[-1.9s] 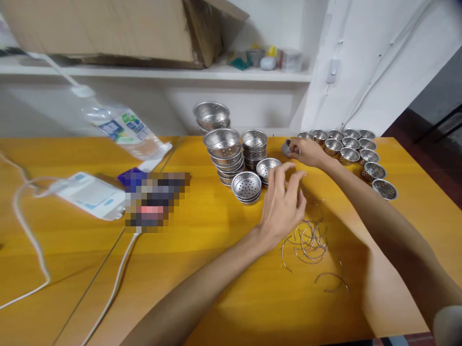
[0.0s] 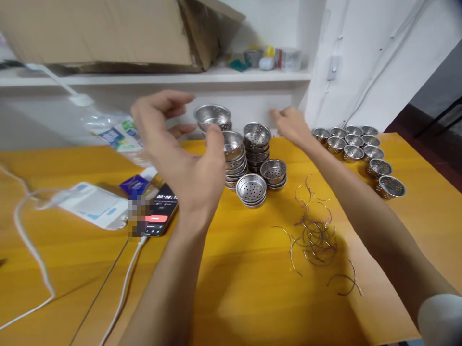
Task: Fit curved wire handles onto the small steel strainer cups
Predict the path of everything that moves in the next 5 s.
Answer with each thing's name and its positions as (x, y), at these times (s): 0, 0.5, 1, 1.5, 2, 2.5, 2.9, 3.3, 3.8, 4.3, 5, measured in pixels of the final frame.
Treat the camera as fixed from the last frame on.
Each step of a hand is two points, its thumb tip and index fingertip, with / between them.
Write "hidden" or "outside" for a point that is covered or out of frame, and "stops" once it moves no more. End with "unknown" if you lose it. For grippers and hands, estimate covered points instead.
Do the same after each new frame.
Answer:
small steel strainer cup: (303, 147) (300, 151) (306, 178) (306, 179) (296, 176) (305, 167) (255, 125) stops
small steel strainer cup: (321, 135) (321, 135) (321, 135) (321, 135) (321, 135) (321, 135) (321, 135) (319, 138) (317, 143) (315, 165) (215, 123)
left hand: (218, 142)/(192, 103) (265, 150)/(274, 141) (314, 188)/(320, 164) (319, 199)/(312, 164) (300, 185)/(297, 167) (310, 177)/(310, 151) unknown
right hand: (274, 111)/(273, 126) (300, 149)/(301, 153) (306, 184)/(314, 188) (311, 187)/(327, 196) (325, 220)/(341, 222) (299, 158)/(303, 164) (261, 123)/(267, 124) (252, 119)/(264, 123) (316, 146)/(314, 145) (319, 177)/(328, 187) (313, 220)/(327, 223)

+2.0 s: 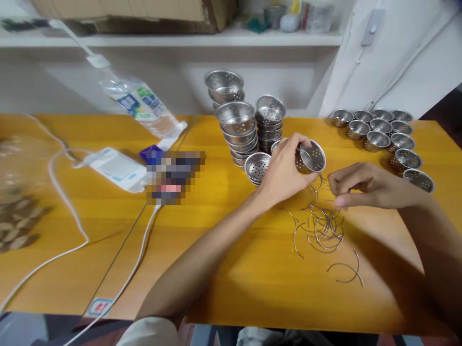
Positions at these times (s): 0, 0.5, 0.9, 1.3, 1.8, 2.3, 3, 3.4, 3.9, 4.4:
small steel strainer cup: (310, 158) (322, 145) (270, 96) stops
small steel strainer cup: (341, 118) (341, 118) (341, 118) (339, 122) (336, 126) (334, 146) (227, 88) (238, 104) stops
small steel strainer cup: (377, 141) (377, 141) (377, 141) (377, 141) (377, 141) (377, 141) (377, 141) (377, 141) (339, 157) (324, 162)
left hand: (312, 169)/(312, 148) (327, 159)/(331, 126) unknown
right hand: (337, 206)/(354, 212) (317, 137)/(320, 145) (277, 96)/(283, 97) (268, 91)/(280, 96) (335, 130)/(332, 128) (336, 159)/(345, 172) (322, 206)/(337, 212) unknown

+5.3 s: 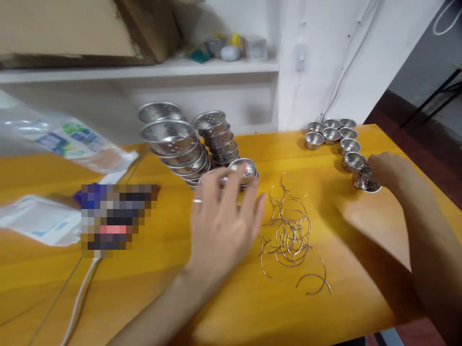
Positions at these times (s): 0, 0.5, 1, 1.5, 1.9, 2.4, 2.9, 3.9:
small steel strainer cup: (230, 186) (214, 186) (214, 186) hidden hidden hidden hidden hidden
small steel strainer cup: (365, 179) (279, 195) (270, 190) (215, 177) (210, 181) stops
small steel strainer cup: (354, 161) (354, 161) (354, 161) (350, 165) (347, 167) (281, 207) (265, 195) (254, 154)
left hand: (260, 197)/(263, 178) (277, 205)/(285, 183) (269, 201)/(271, 178) (236, 183)/(228, 185) (266, 198)/(270, 174) (274, 205)/(284, 185) (268, 201)/(274, 183) (278, 202)/(285, 187)
right hand: (364, 172)/(371, 178) (282, 193)/(295, 207) (298, 168)/(316, 192) (315, 168)/(319, 175) (353, 161)/(347, 164) (295, 203)/(293, 207) (284, 172)/(301, 191) (269, 152)/(266, 161)

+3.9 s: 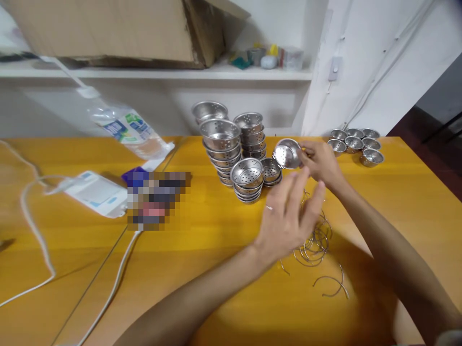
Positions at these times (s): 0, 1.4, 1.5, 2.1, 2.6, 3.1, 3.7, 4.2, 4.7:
small steel strainer cup: (287, 153) (271, 161) (271, 161) (271, 161) (271, 161) (271, 161) (271, 161) (271, 161) hidden
small steel strainer cup: (336, 147) (305, 199) (304, 199) (249, 159) (245, 169) stops
small steel strainer cup: (372, 157) (372, 157) (372, 157) (372, 157) (340, 179) (306, 201) (300, 191) (301, 177) (270, 156)
small steel strainer cup: (353, 144) (353, 144) (353, 144) (353, 144) (353, 144) (353, 144) (353, 144) (353, 144) (342, 160)
left hand: (307, 200)/(318, 185) (303, 206)/(319, 189) (303, 204)/(319, 190) (265, 170)/(259, 174) (301, 198)/(310, 174) (302, 212)/(317, 186) (299, 203)/(304, 176) (304, 205)/(306, 177) (325, 240)/(330, 232)
right hand: (297, 153)/(292, 161) (319, 203)/(329, 213) (316, 200)/(331, 211) (324, 183)/(322, 186) (340, 178)/(342, 182) (312, 218)/(311, 217) (362, 156)/(364, 187) (307, 168)/(304, 174) (319, 128)/(315, 137)

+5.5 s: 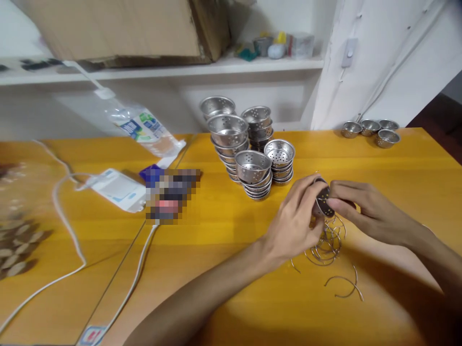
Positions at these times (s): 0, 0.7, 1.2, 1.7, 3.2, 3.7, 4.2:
small steel strainer cup: (323, 199) (348, 195) (337, 199) (266, 137) (253, 155) stops
small steel strainer cup: (388, 138) (388, 138) (388, 138) (388, 138) (320, 190) (313, 193) (287, 133)
left hand: (315, 210)/(328, 185) (311, 201)/(322, 190) (265, 172)/(261, 184) (247, 168)/(238, 152) (314, 204)/(329, 174) (312, 203)/(313, 178) (288, 187)/(299, 165)
right hand: (324, 205)/(334, 217) (356, 168)/(357, 183) (344, 219)/(336, 203) (276, 161)/(272, 163) (346, 184)/(369, 210) (327, 204)/(324, 209) (295, 129)/(296, 127)

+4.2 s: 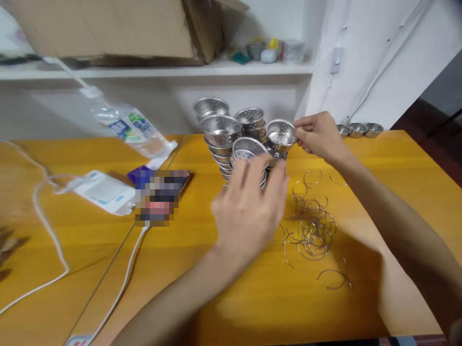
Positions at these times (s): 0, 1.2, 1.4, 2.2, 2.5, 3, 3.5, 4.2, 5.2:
small steel strainer cup: (281, 134) (275, 143) (275, 143) (275, 143) (275, 143) (275, 143) (275, 143) (275, 143) hidden
small steel strainer cup: (343, 130) (303, 181) (309, 185) (303, 197) (306, 198) (296, 170) (247, 144) stops
small steel strainer cup: (357, 130) (357, 130) (357, 130) (357, 130) (357, 130) (357, 130) (358, 130) (345, 159) (303, 138)
left hand: (282, 184)/(292, 164) (318, 209)/(311, 170) (308, 199)/(311, 184) (310, 212)/(311, 178) (316, 218)/(318, 186) (305, 191)/(299, 147) (260, 150)/(261, 147) (321, 212)/(328, 183) (314, 157)/(308, 141)
right hand: (289, 131)/(289, 129) (312, 182)/(316, 186) (311, 209)/(306, 203) (326, 205)/(319, 210) (320, 217)/(331, 222) (381, 150)/(379, 177) (357, 137)/(355, 139) (335, 174)/(359, 172) (362, 199)/(360, 217)

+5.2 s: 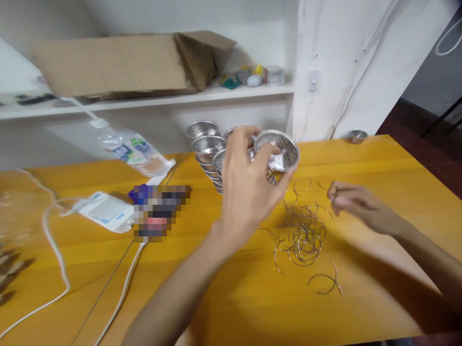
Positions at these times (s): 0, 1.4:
small steel strainer cup: (276, 152) (257, 152)
small steel strainer cup: (357, 136) (305, 204)
left hand: (289, 168)/(281, 154) (304, 216)/(311, 186)
right hand: (336, 203)/(340, 221) (316, 213)/(325, 219)

